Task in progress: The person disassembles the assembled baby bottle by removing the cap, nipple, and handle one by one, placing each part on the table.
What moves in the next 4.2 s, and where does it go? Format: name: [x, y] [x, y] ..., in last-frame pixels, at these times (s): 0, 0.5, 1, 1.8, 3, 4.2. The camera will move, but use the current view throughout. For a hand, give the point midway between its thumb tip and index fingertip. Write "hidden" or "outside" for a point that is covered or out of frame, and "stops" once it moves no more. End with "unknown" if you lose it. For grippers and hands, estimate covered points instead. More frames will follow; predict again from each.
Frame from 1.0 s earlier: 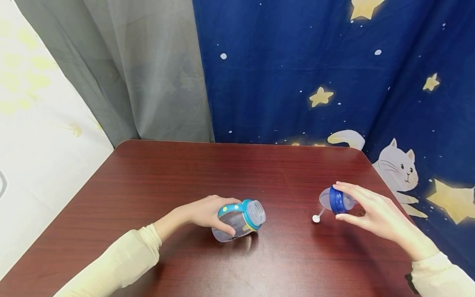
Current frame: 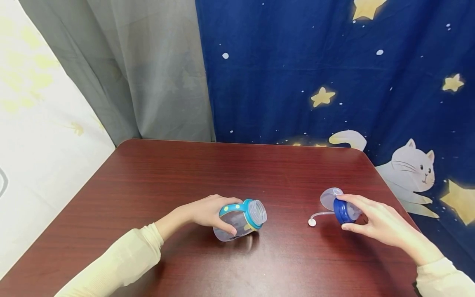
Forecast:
blue nipple collar with straw: [344, 211] [343, 218] [343, 226] [342, 231] stops
right hand: [337, 213] [337, 222] [335, 230] [334, 234] [331, 227] [307, 193]

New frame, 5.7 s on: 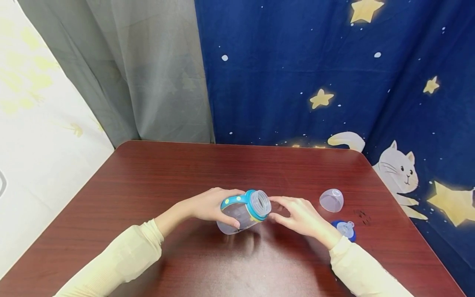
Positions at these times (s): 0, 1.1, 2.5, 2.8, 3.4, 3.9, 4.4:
teal and yellow handle ring: [249, 203] [249, 202] [258, 198] [260, 196] [264, 191] [268, 185] [273, 179]
right hand: [265, 210] [261, 217] [269, 211] [271, 209] [274, 203] [279, 197] [284, 191]

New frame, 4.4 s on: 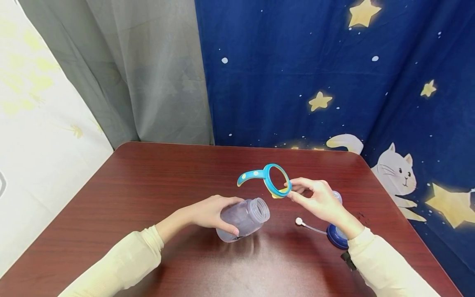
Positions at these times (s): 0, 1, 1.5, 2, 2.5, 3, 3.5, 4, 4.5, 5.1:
teal and yellow handle ring: [272, 181] [281, 162] [285, 154] [286, 146] [286, 143] [283, 143] [280, 143] [275, 149] [274, 152] [270, 156]
right hand: [283, 193] [291, 178] [296, 170] [297, 163] [296, 160] [293, 158] [289, 160] [283, 164] [282, 167] [278, 171]

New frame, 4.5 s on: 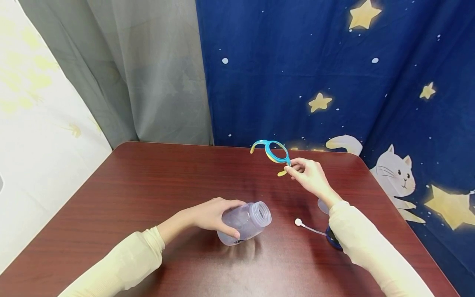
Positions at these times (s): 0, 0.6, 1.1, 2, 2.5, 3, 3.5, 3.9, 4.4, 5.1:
teal and yellow handle ring: [275, 153] [270, 157] [269, 159] [264, 165] [263, 167] [263, 169] [263, 171] [264, 171] stops
right hand: [282, 168] [278, 172] [275, 174] [271, 179] [269, 181] [269, 183] [268, 185] stops

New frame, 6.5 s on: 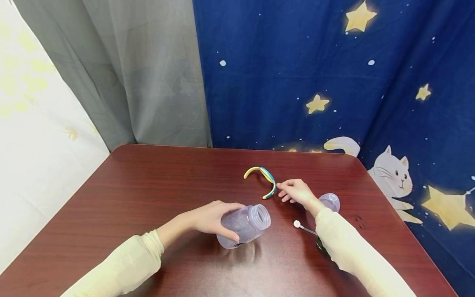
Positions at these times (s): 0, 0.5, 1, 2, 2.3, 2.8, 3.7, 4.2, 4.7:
clear baby bottle body: [243, 226] [243, 226] [246, 224] [254, 220] stops
left hand: [239, 226] [239, 226] [241, 224] [248, 219] stops
right hand: [274, 188] [271, 193] [267, 197] [273, 193] [275, 193] [278, 195] [278, 199] stops

